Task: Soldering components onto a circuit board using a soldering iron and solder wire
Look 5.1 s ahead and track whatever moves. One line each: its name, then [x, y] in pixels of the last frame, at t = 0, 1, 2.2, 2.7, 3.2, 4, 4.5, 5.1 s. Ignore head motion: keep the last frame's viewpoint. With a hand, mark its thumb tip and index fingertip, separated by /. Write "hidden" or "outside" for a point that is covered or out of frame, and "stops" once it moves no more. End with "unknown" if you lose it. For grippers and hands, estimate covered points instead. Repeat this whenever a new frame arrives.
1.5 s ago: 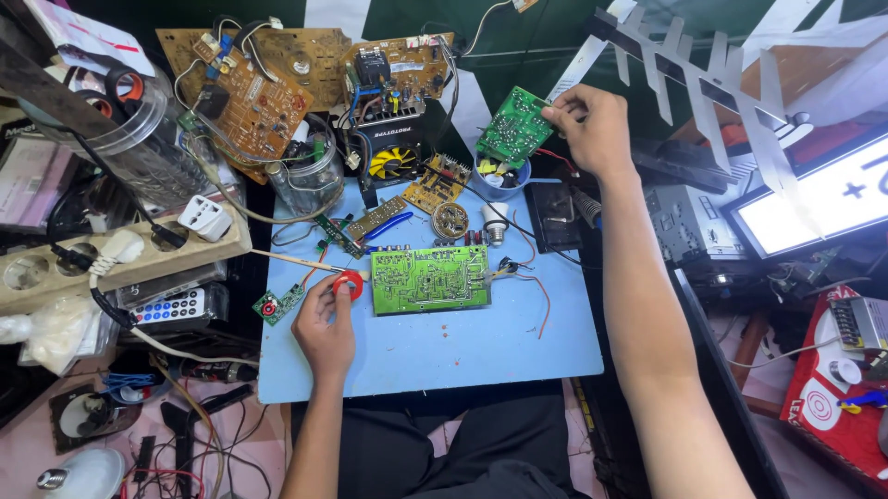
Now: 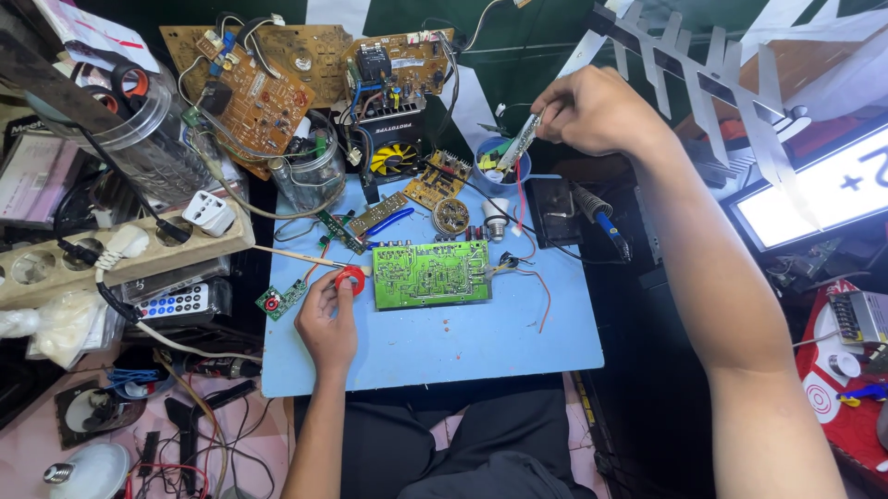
small green and beige circuit board: [520, 141] [540, 147] [507, 142] [506, 137] [499, 134] [516, 132] stops
blue-handled soldering iron: [606, 225] [606, 225] [606, 225] [606, 225] [605, 224] [604, 223] [590, 206] [573, 199]
right hand: [570, 118]/[535, 122] [541, 116]/[566, 98] [506, 109]/[523, 96] [516, 103]/[510, 78] [511, 133]/[511, 115] [608, 244]/[624, 223] [584, 207]/[594, 203] [567, 196]/[574, 195]

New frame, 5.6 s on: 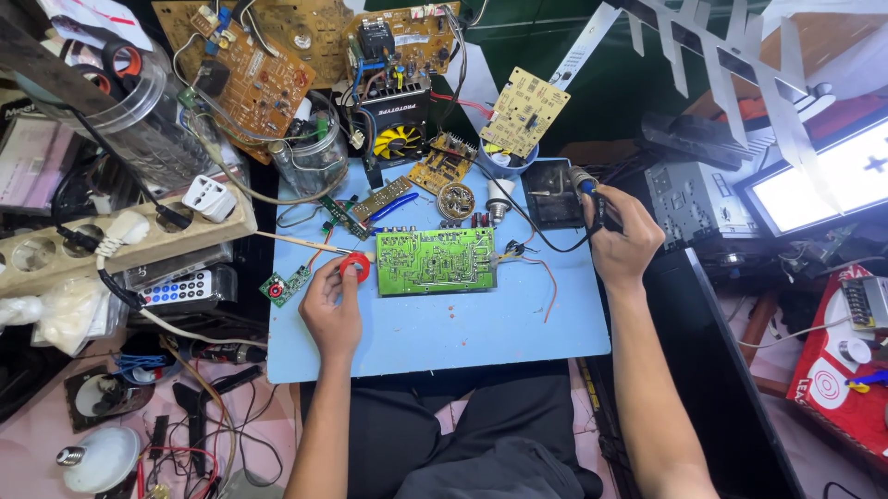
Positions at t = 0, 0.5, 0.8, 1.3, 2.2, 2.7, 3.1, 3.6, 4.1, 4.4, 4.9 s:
blue-handled soldering iron: [588, 189] [587, 192] [592, 195] [608, 217] [514, 238] [519, 238] [522, 241] [518, 242] [484, 236] [473, 235] [491, 224]
right hand: [585, 192]/[596, 191] [584, 196]/[593, 195] [595, 197]/[604, 199] [602, 236]/[612, 234] [521, 271]/[530, 274] [532, 290]/[522, 295] [539, 301]/[529, 303] [533, 304]/[530, 311] [500, 287]/[493, 293] [490, 277]/[487, 287] [495, 265]/[495, 272]

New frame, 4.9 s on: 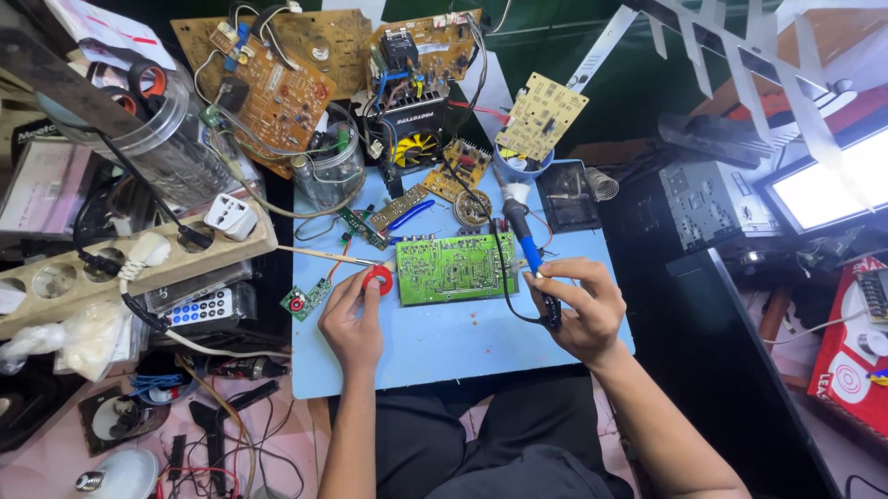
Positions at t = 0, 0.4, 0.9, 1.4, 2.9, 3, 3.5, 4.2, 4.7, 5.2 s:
blue-handled soldering iron: [523, 233] [524, 245] [561, 232] [558, 216] [535, 234] [534, 233] [523, 236] [527, 231] [572, 219] [546, 228]
red solder wire spool: [377, 280] [375, 281] [375, 286] [370, 285] [370, 283] [370, 283] [370, 284] [370, 284] [366, 287] [544, 279]
left hand: [373, 280]/[369, 268] [370, 282]/[367, 269] [368, 286]/[364, 272] [366, 287]/[359, 276] [365, 286]/[358, 277] [365, 286]/[357, 277] [365, 286]/[359, 277] [366, 286]/[358, 276] [377, 290]/[350, 276] [544, 279]/[546, 208]
right hand: [531, 274]/[533, 281] [533, 276]/[537, 282] [588, 261]/[575, 259] [577, 258]/[594, 222] [548, 262]/[571, 262] [547, 262]/[571, 262] [543, 260]/[562, 261] [542, 259]/[570, 253] [580, 229]/[607, 228] [562, 252]/[566, 258]

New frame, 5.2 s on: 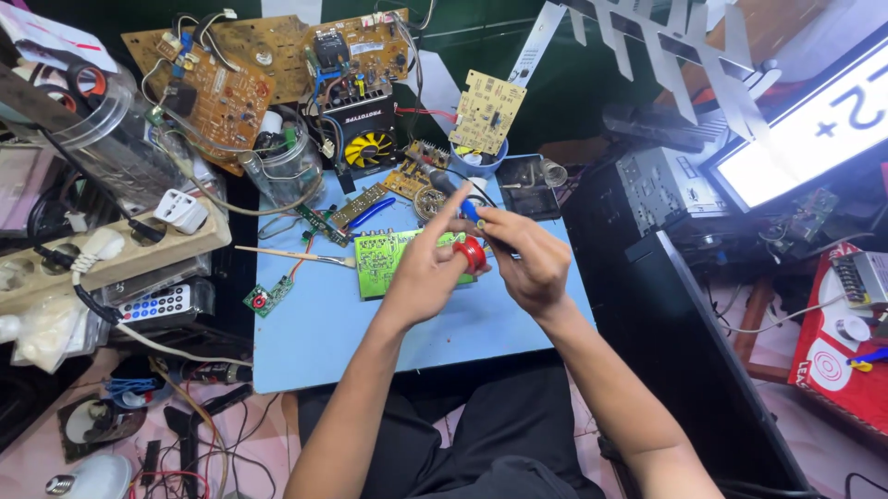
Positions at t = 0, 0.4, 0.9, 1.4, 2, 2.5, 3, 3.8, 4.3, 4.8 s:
blue-handled soldering iron: [459, 200] [465, 203] [452, 194] [462, 212] [463, 220] [458, 211] [510, 169] [504, 161] [467, 178] [473, 181]
red solder wire spool: [470, 254] [492, 251] [492, 253] [501, 274] [503, 287] [489, 276] [434, 266] [327, 231] [294, 251] [286, 246]
left hand: [469, 253]/[468, 185] [478, 254]/[486, 184] [479, 249]/[485, 177] [492, 270]/[492, 192] [493, 284]/[501, 198] [476, 274]/[491, 192] [421, 266]/[421, 214] [325, 230]/[353, 206] [295, 254]/[300, 236] [300, 243]/[284, 228]
right hand: [477, 222]/[480, 227] [501, 229]/[529, 225] [509, 257]/[520, 257] [488, 240]/[496, 206] [502, 235]/[506, 218] [494, 223]/[497, 210] [545, 175]/[550, 174] [514, 152]/[509, 151] [457, 178]/[465, 168] [478, 175]/[481, 169]

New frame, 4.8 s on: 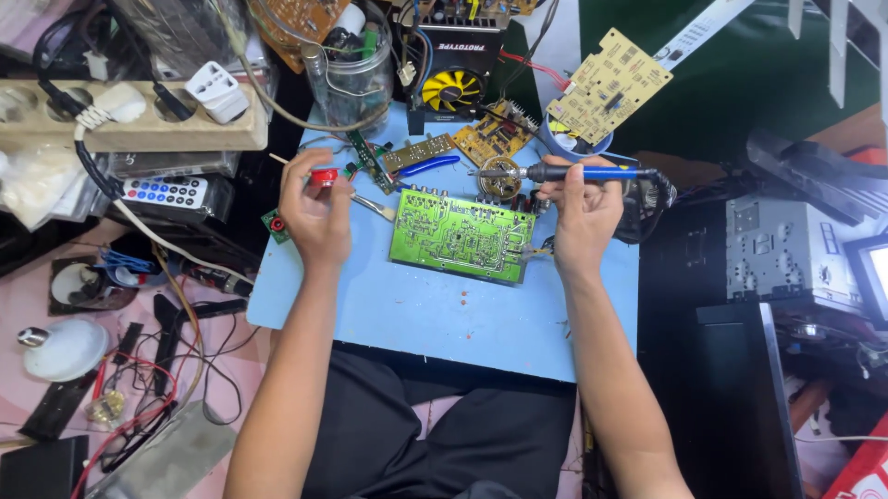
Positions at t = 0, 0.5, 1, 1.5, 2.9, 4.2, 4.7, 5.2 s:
blue-handled soldering iron: [566, 173] [557, 175] [552, 182] [538, 194] [533, 198] stops
red solder wire spool: [323, 177] [348, 176] [374, 193] [374, 190] [376, 189] [376, 189] [378, 189] [383, 192]
left hand: [340, 179]/[327, 155] [354, 187]/[341, 160] [391, 203]/[370, 174] [390, 196]/[369, 174] [387, 194]/[367, 177] [388, 196]/[368, 176] [391, 197]/[370, 177] [401, 199]/[377, 178]
right hand: [576, 167]/[581, 161] [556, 171]/[577, 161] [548, 174]/[561, 163] [531, 186]/[558, 174] [537, 185]/[553, 182] [531, 188]/[545, 184] [533, 188]/[547, 184] [538, 186]/[554, 185]

